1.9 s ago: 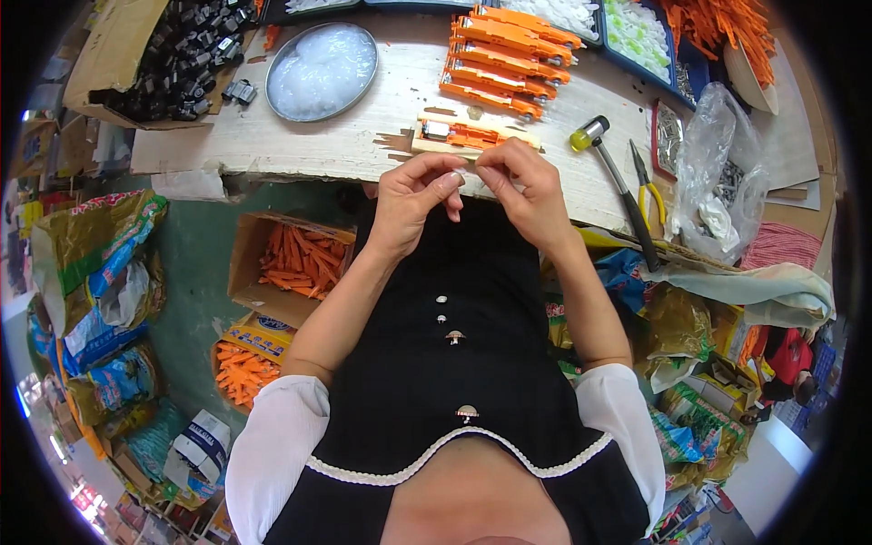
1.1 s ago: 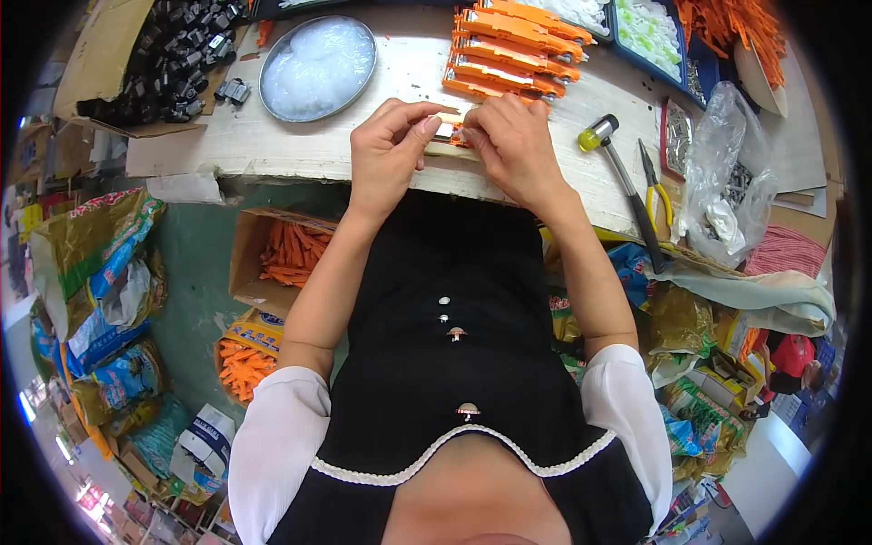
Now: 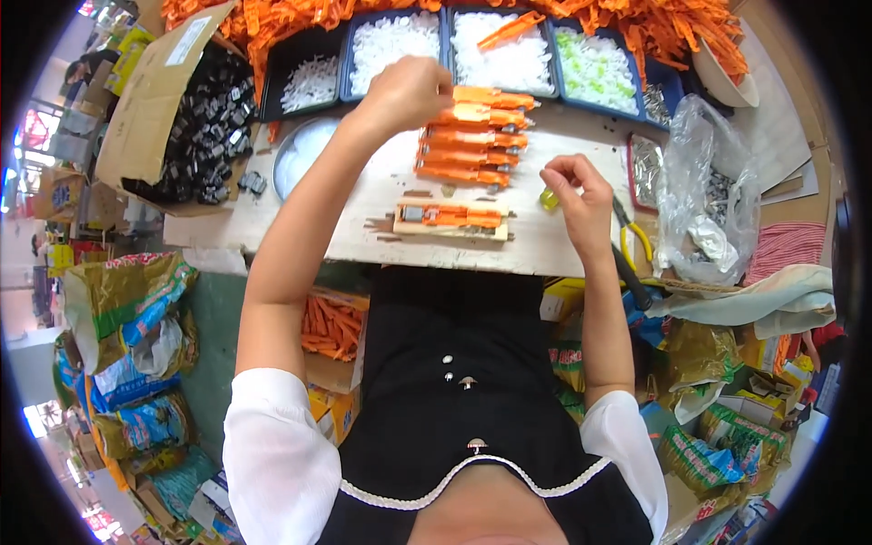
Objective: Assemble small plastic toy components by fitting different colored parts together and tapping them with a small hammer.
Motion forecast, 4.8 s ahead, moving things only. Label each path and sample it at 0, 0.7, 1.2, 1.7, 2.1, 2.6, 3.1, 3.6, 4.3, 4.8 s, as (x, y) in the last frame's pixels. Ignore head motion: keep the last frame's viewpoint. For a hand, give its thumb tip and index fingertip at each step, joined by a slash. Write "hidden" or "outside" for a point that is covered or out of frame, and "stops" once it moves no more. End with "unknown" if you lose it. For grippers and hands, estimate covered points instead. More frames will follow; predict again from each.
small white plastic piece: hidden hidden (463, 222) (453, 234) (452, 233) (455, 235) (457, 237) (447, 223) (437, 212) hidden
left hand: (442, 106)/(440, 100) (483, 59)/(485, 54) (458, 229)/(457, 216) (447, 240)/(444, 229) (447, 242)/(445, 232) (448, 243)/(447, 234) (450, 243)/(450, 236) (439, 224)/(443, 219) (439, 223)/(437, 200) (438, 211)/(440, 202)
right hand: (545, 173)/(550, 172) (555, 166)/(557, 160) (465, 191)/(466, 185) (441, 205)/(448, 198) (441, 207)/(447, 202) (444, 209)/(452, 205) (447, 211)/(454, 207) (463, 209)/(463, 200) (456, 219)/(453, 212) (521, 199)/(515, 186)

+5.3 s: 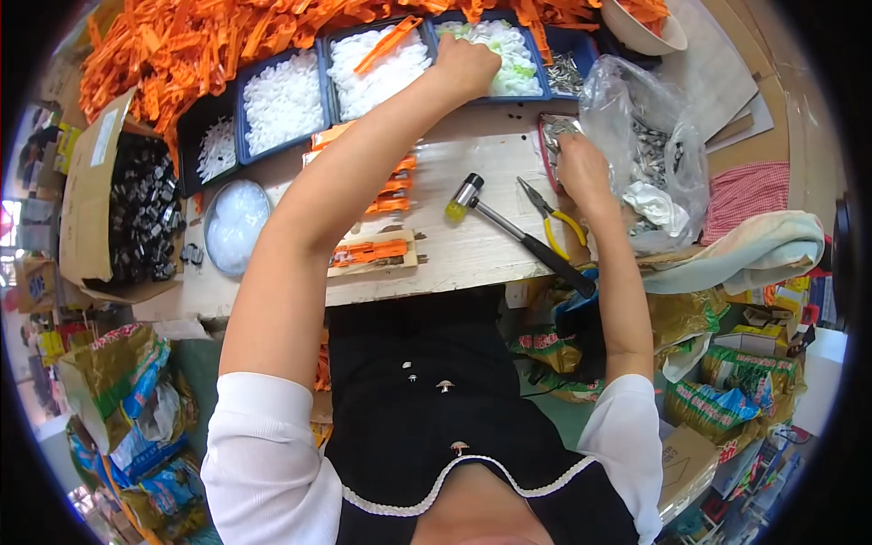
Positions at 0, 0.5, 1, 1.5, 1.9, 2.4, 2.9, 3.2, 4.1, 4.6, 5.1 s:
small white plastic gear: hidden hidden (398, 239) (365, 272) (365, 271) (357, 262) (358, 262) (362, 252) hidden hidden hidden
left hand: (479, 80)/(476, 71) (480, 56)/(479, 42) (389, 239)/(391, 226) (365, 280)/(356, 268) (359, 277)/(356, 269) (354, 267)/(351, 260) (358, 270)/(352, 258) (348, 264)/(339, 256) (360, 254)/(356, 251) (366, 255)/(362, 249) (372, 247)/(367, 243)
right hand: (569, 153)/(565, 148) (574, 149)/(563, 139) (455, 203)/(445, 192) (377, 243)/(372, 233) (362, 256)/(355, 252) (373, 266)/(367, 259) (371, 266)/(365, 261) (378, 256)/(373, 253) (372, 250)/(373, 249) (590, 157)/(593, 151) (638, 182)/(641, 162)

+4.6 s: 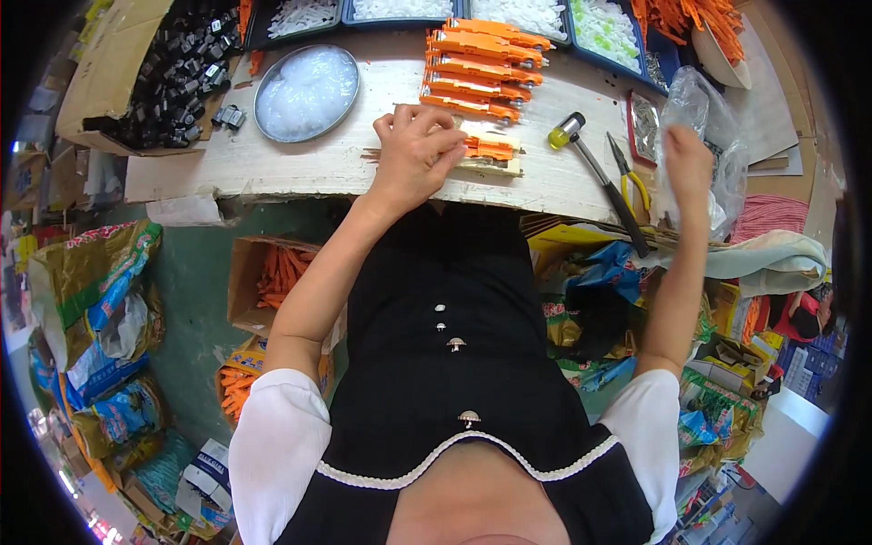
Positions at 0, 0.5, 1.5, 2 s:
left hand: (459, 153)/(458, 145) (462, 149)/(458, 143) (317, 5)/(314, 4) outside
right hand: (667, 138)/(669, 135) (685, 179)/(691, 164) (672, 184)/(674, 179) (676, 184)/(678, 182)

